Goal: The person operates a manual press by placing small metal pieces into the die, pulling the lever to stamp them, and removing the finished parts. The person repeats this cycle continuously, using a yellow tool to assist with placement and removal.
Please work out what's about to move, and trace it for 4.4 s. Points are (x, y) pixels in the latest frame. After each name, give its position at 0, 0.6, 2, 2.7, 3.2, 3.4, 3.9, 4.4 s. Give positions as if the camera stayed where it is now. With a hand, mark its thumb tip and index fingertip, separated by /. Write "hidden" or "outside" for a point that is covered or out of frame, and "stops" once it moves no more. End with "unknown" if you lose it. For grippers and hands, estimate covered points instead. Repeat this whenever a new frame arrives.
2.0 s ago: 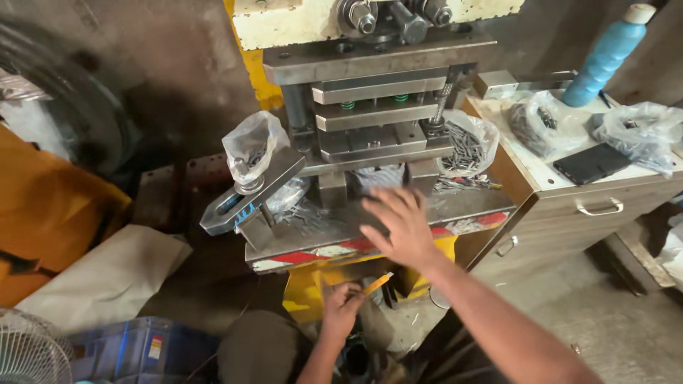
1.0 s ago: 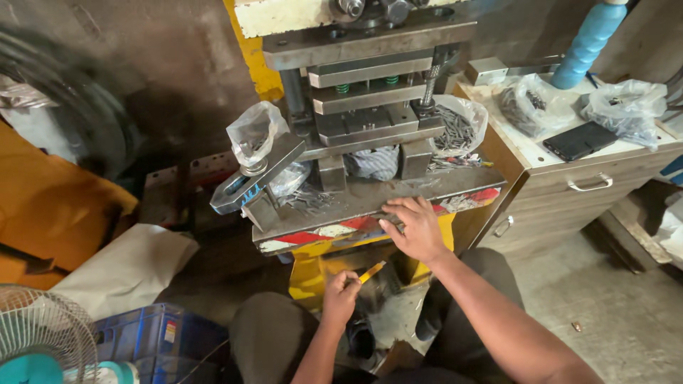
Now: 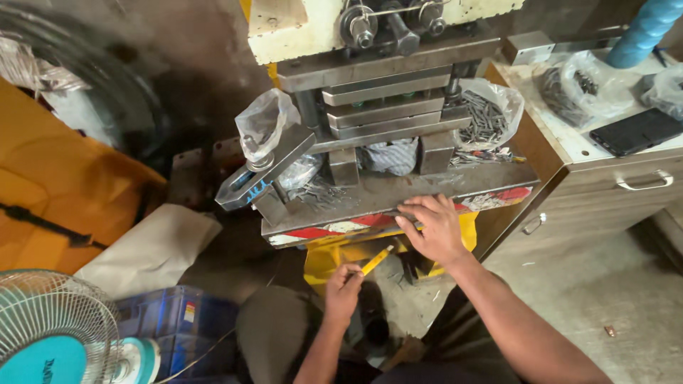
yellow utility knife tool: (375, 261) (366, 146) (376, 258) (379, 260) (358, 127) (362, 114) (365, 112) (396, 240)
left hand: (364, 267)/(364, 264) (345, 169)/(346, 169) (357, 271)/(358, 271) (359, 272)/(361, 270) (339, 143)/(340, 144) (347, 122)/(349, 122) (356, 112)/(359, 116) (370, 248)/(372, 246)
right hand: (399, 218)/(402, 208) (402, 218)/(403, 208) (417, 128)/(414, 98) (526, 119)/(537, 105) (466, 175)/(472, 163) (463, 177)/(469, 167) (460, 179)/(464, 167) (458, 164)/(463, 150)

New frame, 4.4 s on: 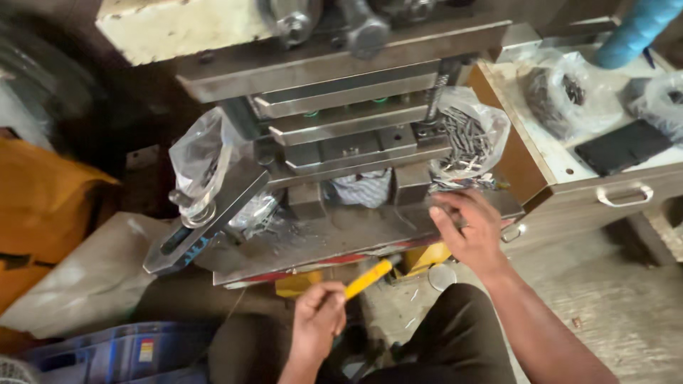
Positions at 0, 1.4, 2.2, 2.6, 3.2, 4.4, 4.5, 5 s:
yellow utility knife tool: (367, 278) (381, 297) stops
left hand: (339, 289)/(342, 286) (362, 310)/(364, 311) (364, 312)/(366, 311) stops
right hand: (432, 206)/(438, 190) (393, 151)/(394, 136) (366, 157)/(379, 113) (378, 146)/(386, 104) (376, 130)/(388, 94) (398, 241)/(407, 220) (397, 242)/(408, 223) (384, 258)/(390, 225)

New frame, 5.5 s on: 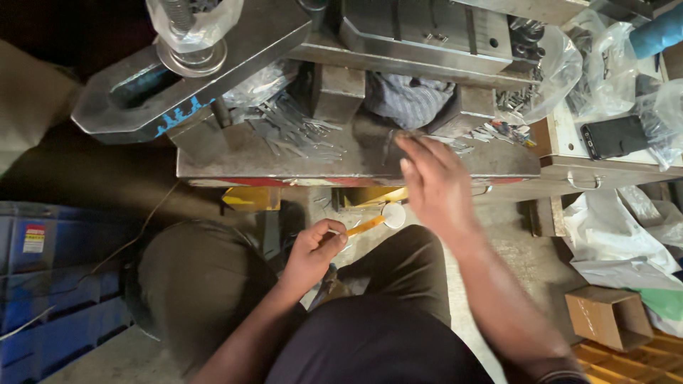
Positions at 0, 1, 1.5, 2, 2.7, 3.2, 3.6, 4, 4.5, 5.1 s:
yellow utility knife tool: (365, 226) (368, 229) (371, 225) (373, 224) (374, 226) (375, 226) (375, 228) (373, 226) (372, 226) (328, 118)
small thin metal strip: (387, 146) (394, 144) (491, 128) hidden hidden hidden hidden hidden hidden hidden
left hand: (344, 238)/(346, 239) (347, 240)/(349, 237) (352, 237)/(353, 235) (351, 240)/(352, 237) (352, 242)/(352, 242) (353, 242)/(355, 240) (353, 244)/(355, 241) (351, 244)/(353, 242) (351, 243)/(352, 242) (289, 161)/(291, 156)
right hand: (402, 158)/(401, 135) (403, 186)/(405, 154) (469, 116)/(481, 105) (422, 27)/outside (429, 49)/outside (419, 57)/outside (418, 57)/outside (436, 32)/outside (442, 47)/outside (373, 81)/outside

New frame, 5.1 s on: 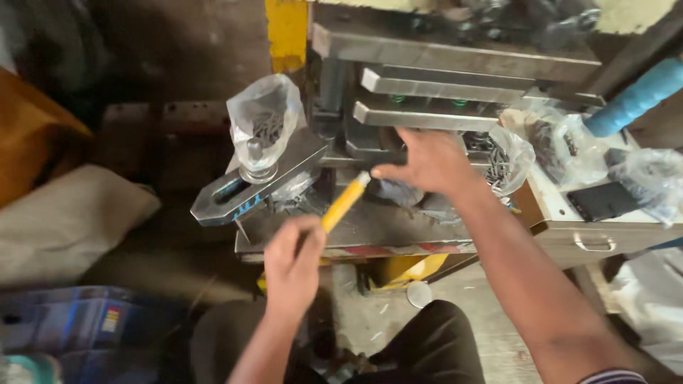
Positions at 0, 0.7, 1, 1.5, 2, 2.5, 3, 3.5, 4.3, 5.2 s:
yellow utility knife tool: (344, 203) (354, 136) (331, 151) (363, 140) (367, 141) (344, 168) (389, 300) (393, 296) (398, 298) (395, 303)
left hand: (316, 235)/(318, 232) (340, 141)/(343, 140) (315, 171)/(315, 167) (346, 152)/(349, 149) (352, 150)/(353, 143) (327, 206)/(329, 202) (365, 302)/(367, 300) (377, 300)/(377, 301) (379, 305)/(379, 303) (381, 310)/(380, 309)
right hand: (374, 176)/(388, 112) (365, 166)/(377, 121) (367, 163)/(372, 133) (370, 166)/(380, 126) (368, 164)/(388, 121) (370, 163)/(379, 115) (368, 164)/(374, 119) (361, 159)/(369, 112) (381, 154)/(374, 155) (370, 168)/(374, 136)

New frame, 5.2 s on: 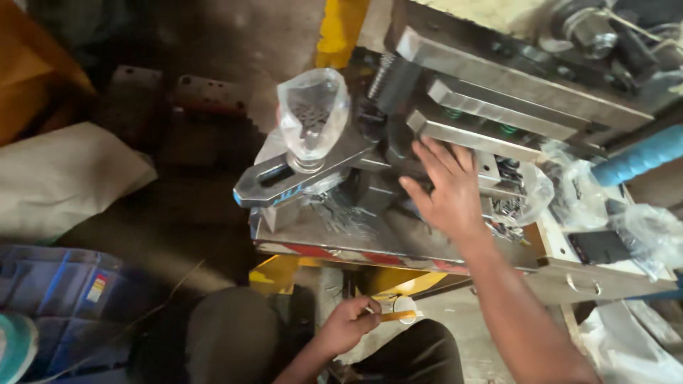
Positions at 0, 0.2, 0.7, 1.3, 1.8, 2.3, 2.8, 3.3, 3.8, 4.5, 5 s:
small thin metal strip: hidden hidden hidden hidden hidden hidden hidden (383, 235) (386, 237) (415, 244) (449, 152)
right hand: (404, 179)/(415, 148) (404, 179)/(411, 141) (418, 163)/(424, 160) (402, 172)/(425, 121) (406, 180)/(434, 119) (410, 210)/(420, 191) (358, 239)/(369, 228) (390, 238)/(398, 232) (386, 264)/(395, 239) (419, 255)/(427, 255) (441, 190)/(450, 168)

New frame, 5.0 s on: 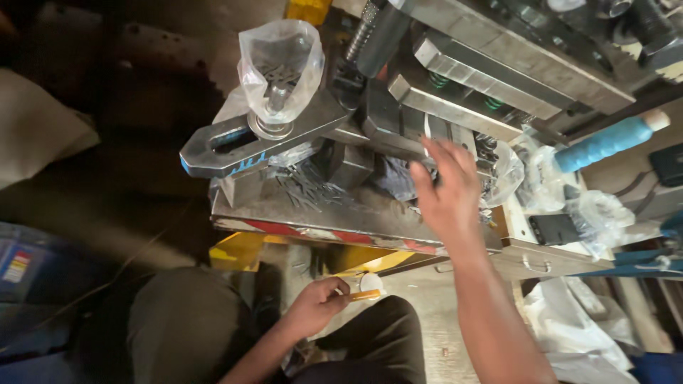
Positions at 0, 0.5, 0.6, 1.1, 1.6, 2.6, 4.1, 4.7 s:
yellow utility knife tool: (363, 294) (370, 294) (370, 293) (371, 291) (369, 289) (368, 291) (344, 299) (343, 297)
left hand: (347, 300)/(345, 300) (351, 301)/(350, 299) (352, 300)/(351, 299) (354, 299)/(353, 299) (352, 297)/(352, 296) (351, 299)/(350, 300) (329, 303)/(328, 304) (328, 302)/(327, 299)
right hand: (416, 168)/(428, 145) (396, 125)/(417, 99) (397, 126)/(416, 99) (395, 124)/(420, 95) (394, 125)/(415, 94) (394, 139)/(424, 93) (392, 177)/(437, 132) (395, 164)/(445, 120)

